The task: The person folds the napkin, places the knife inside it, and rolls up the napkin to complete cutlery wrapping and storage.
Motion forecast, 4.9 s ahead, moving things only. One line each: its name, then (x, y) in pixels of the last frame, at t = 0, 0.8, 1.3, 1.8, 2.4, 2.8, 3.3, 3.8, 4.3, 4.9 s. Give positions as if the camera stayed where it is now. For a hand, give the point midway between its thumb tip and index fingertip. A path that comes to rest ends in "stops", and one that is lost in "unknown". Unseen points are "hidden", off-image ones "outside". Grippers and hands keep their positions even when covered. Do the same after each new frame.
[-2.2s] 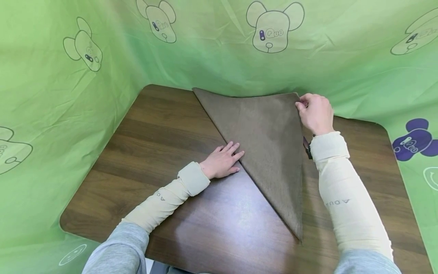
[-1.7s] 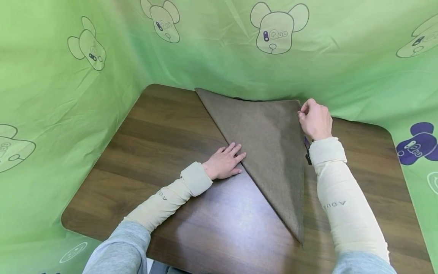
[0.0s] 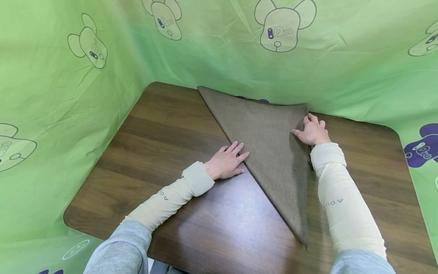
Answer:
right hand: (306, 122) (305, 125) (307, 128) (301, 132) (300, 133) (300, 133) (283, 143) (270, 160) unknown

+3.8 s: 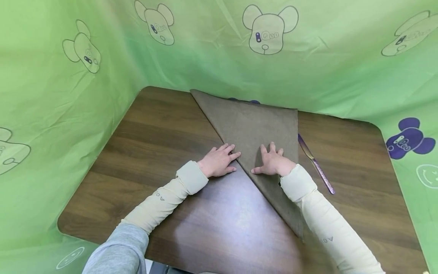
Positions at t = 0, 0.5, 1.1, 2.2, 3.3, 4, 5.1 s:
brown cloth napkin: (261, 146) (260, 146) (257, 147) (255, 152) (249, 154) (248, 157) (246, 159)
left hand: (243, 162) (243, 162) (242, 162) (228, 155) (205, 158) (198, 165) (186, 161)

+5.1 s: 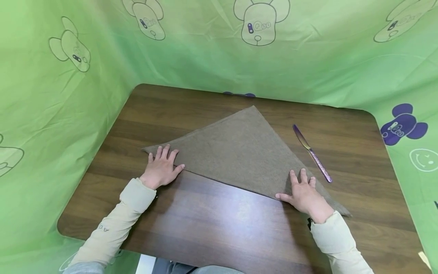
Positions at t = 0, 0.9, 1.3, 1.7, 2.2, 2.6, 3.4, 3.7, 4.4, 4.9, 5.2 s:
left hand: (183, 158) (180, 163) (181, 166) (191, 165) stops
right hand: (290, 184) (297, 183) (300, 184) (301, 183) (307, 174) (317, 162) (323, 155) stops

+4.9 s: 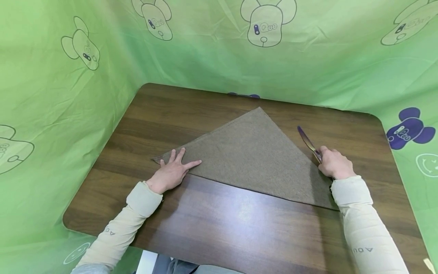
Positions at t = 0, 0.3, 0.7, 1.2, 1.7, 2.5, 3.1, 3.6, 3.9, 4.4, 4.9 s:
iridescent purple table knife: (318, 155) (317, 155) (318, 154) (319, 154) (319, 152) (314, 149) (305, 148) (294, 149) (289, 150) (280, 154) (271, 161)
right hand: (328, 160) (327, 160) (327, 160) (328, 160) (328, 160) (323, 158) (316, 157) (309, 158) (308, 160) (300, 163) (290, 168)

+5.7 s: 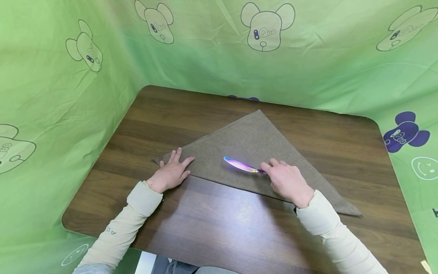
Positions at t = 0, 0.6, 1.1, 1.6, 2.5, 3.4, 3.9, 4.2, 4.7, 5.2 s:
iridescent purple table knife: (259, 171) (254, 178) (250, 180) (249, 182) (252, 182) (254, 183) (255, 186) (255, 181) stops
right hand: (277, 175) (270, 180) (266, 182) (265, 183) (264, 185) (264, 187) (266, 186) (270, 186) (279, 187) (292, 188)

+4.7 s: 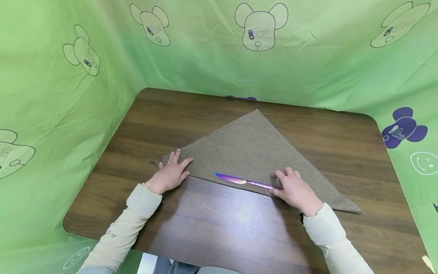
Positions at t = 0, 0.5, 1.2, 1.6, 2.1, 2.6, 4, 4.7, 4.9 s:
brown cloth napkin: (250, 157) (250, 157) (248, 154) (247, 148) stops
right hand: (278, 186) (290, 187) (288, 182) (285, 173) stops

